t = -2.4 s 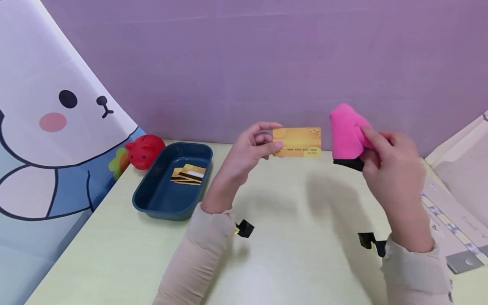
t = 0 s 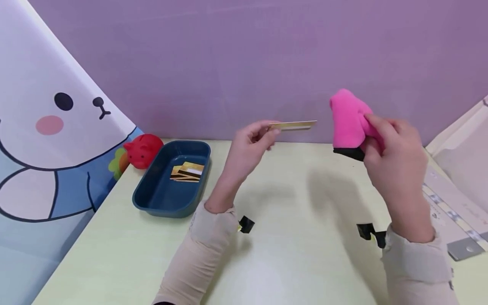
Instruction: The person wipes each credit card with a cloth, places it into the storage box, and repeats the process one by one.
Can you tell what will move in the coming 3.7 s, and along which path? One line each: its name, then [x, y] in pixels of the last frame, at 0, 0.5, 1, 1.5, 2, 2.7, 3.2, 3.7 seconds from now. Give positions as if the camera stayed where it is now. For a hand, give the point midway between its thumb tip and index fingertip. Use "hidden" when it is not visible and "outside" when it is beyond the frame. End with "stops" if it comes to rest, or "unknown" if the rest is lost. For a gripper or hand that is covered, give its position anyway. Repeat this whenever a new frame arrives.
pink cloth with black trim: [351, 124] [350, 120] [299, 141] [305, 138] [352, 126] [295, 143] [306, 138] hidden
left hand: [280, 130] [281, 133] [288, 138] [289, 141] [272, 126] [286, 143] [289, 143] unknown
right hand: [370, 125] [370, 124] [310, 144] [316, 142] [365, 125] [302, 148] [318, 142] unknown

